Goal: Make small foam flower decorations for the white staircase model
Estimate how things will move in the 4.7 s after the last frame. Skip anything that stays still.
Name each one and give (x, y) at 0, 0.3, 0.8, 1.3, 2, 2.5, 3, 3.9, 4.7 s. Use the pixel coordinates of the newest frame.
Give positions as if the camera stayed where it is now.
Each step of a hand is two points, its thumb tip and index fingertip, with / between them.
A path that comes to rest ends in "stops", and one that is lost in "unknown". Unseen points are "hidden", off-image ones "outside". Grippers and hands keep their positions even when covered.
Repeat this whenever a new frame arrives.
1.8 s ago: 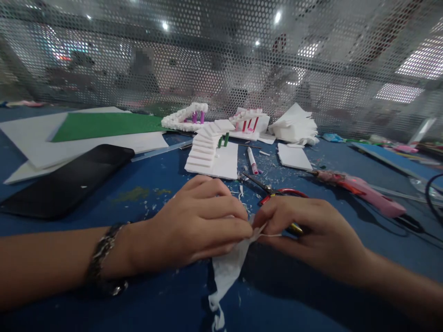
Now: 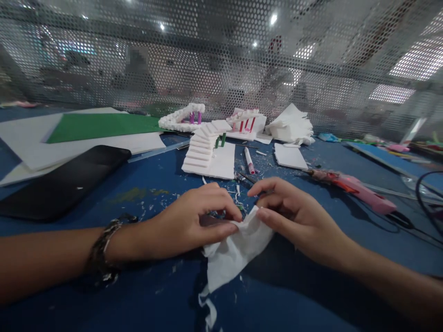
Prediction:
white tissue paper sheet: (235, 247) (236, 234) (238, 232) (245, 231) (244, 240) (238, 222) (237, 204) (237, 190) (231, 182)
left hand: (236, 225)/(238, 230) (233, 214)/(232, 217) (230, 220)/(230, 213) (234, 201)/(238, 204) (235, 202)/(240, 211) (226, 174)/(229, 157) (231, 158)/(230, 163) (235, 141)/(235, 147) (235, 146)/(234, 151)
right hand: (251, 212)/(248, 201) (257, 211)/(253, 203) (250, 213)/(252, 203) (263, 203)/(260, 194) (249, 207)/(247, 185) (259, 206)/(253, 184) (240, 167)/(230, 138) (240, 167)/(229, 161) (240, 161)/(230, 155)

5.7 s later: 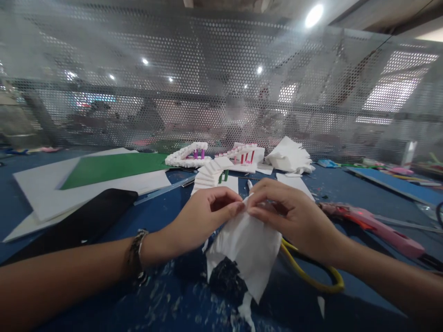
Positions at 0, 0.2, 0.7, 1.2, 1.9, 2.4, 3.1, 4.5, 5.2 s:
white tissue paper sheet: (248, 245) (243, 242) (256, 242) (258, 241) (261, 251) (254, 238) (248, 244) (257, 249) (254, 249)
left hand: (243, 206)/(245, 212) (241, 204)/(244, 211) (240, 202)/(242, 208) (243, 209)/(245, 214) (249, 217)/(249, 221) (245, 206)/(249, 213) (245, 213)/(247, 220) (247, 217)/(250, 230) (249, 225)/(251, 232)
right hand: (247, 212)/(245, 214) (248, 227)/(237, 214) (251, 215)/(243, 207) (250, 211)/(249, 214) (249, 212)/(253, 218) (261, 216)/(248, 202) (251, 216)/(249, 219) (246, 218)/(249, 222) (256, 216)/(257, 220)

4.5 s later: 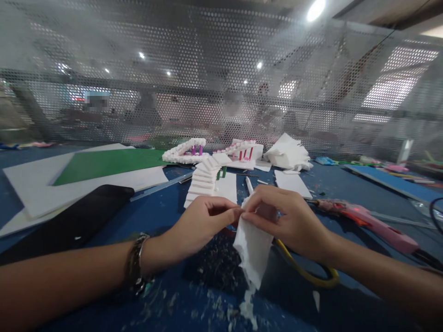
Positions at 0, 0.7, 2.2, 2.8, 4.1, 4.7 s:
white tissue paper sheet: (253, 244) (251, 245) (255, 249) (247, 248) (242, 236) (234, 228)
left hand: (245, 212)/(247, 226) (246, 221)/(248, 228) (251, 240)/(256, 243) (247, 231)/(254, 234) (242, 221)/(248, 225) (243, 208)/(239, 206)
right hand: (244, 214)/(246, 218) (253, 212)/(254, 216) (264, 252)/(269, 255) (257, 235)/(270, 219) (253, 225)/(255, 232) (247, 233)/(246, 219)

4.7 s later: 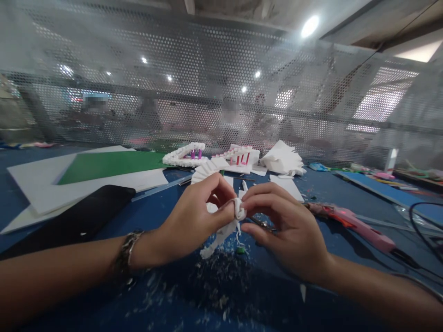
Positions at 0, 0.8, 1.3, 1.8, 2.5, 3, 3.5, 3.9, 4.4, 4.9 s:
white tissue paper sheet: (230, 221) (234, 219) (239, 240) (241, 240) (248, 237) (250, 250) (240, 241) (241, 243) (242, 249) (240, 245)
left hand: (238, 205)/(234, 203) (231, 202)/(233, 205) (236, 215)/(243, 212) (237, 211)/(241, 210) (234, 209)/(236, 208) (238, 216)/(250, 207) (234, 211)/(236, 211) (237, 214)/(240, 210) (243, 232)/(256, 221) (238, 227)/(239, 225)
right hand: (241, 225)/(240, 213) (246, 209)/(243, 216) (248, 217)/(254, 212) (246, 205)/(248, 203) (244, 201)/(242, 209) (244, 206)/(238, 215) (241, 212)/(238, 211) (242, 208)/(233, 217) (247, 218)/(243, 231) (245, 221)/(236, 220)

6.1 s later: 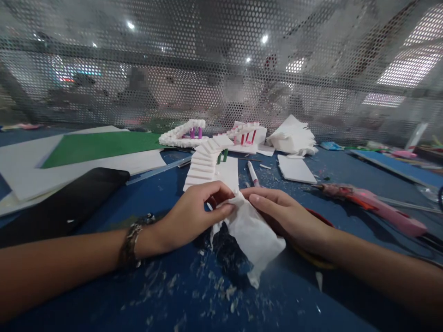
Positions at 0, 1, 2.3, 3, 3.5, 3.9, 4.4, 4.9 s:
white tissue paper sheet: (251, 231) (232, 223) (230, 214) (230, 215) (228, 210) (229, 208) (226, 209) (230, 220)
left hand: (237, 207)/(235, 208) (226, 218)/(223, 224) (225, 239)/(226, 241) (221, 237)/(224, 241) (225, 240)/(224, 242) (225, 239)/(222, 243) (223, 240)/(224, 240) (224, 233)/(221, 236)
right hand: (244, 200)/(234, 204) (246, 243)/(232, 245) (232, 243)/(235, 244) (234, 245)/(228, 249) (230, 234)/(228, 239) (232, 236)/(230, 238) (230, 231)/(225, 235) (232, 228)/(229, 229)

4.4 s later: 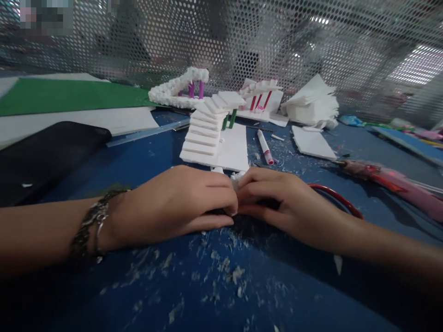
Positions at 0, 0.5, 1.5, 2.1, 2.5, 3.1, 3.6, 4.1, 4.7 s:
white tissue paper sheet: (236, 182) (240, 196) (235, 190) (228, 199) (235, 209) (248, 201) (272, 229) (257, 236) (273, 244)
left hand: (231, 218)/(231, 218) (232, 210)/(227, 213) (225, 205)/(229, 202) (235, 214)/(235, 199) (239, 220)/(230, 211) (240, 201)/(239, 185) (235, 197)/(237, 186) (249, 210)/(243, 211) (253, 198)/(250, 207)
right hand: (239, 208)/(233, 213) (242, 205)/(238, 206) (238, 199)/(235, 201) (249, 205)/(237, 206) (244, 213)/(236, 214) (263, 196)/(249, 192) (265, 209)/(259, 194) (267, 215)/(273, 217) (264, 200)/(262, 170)

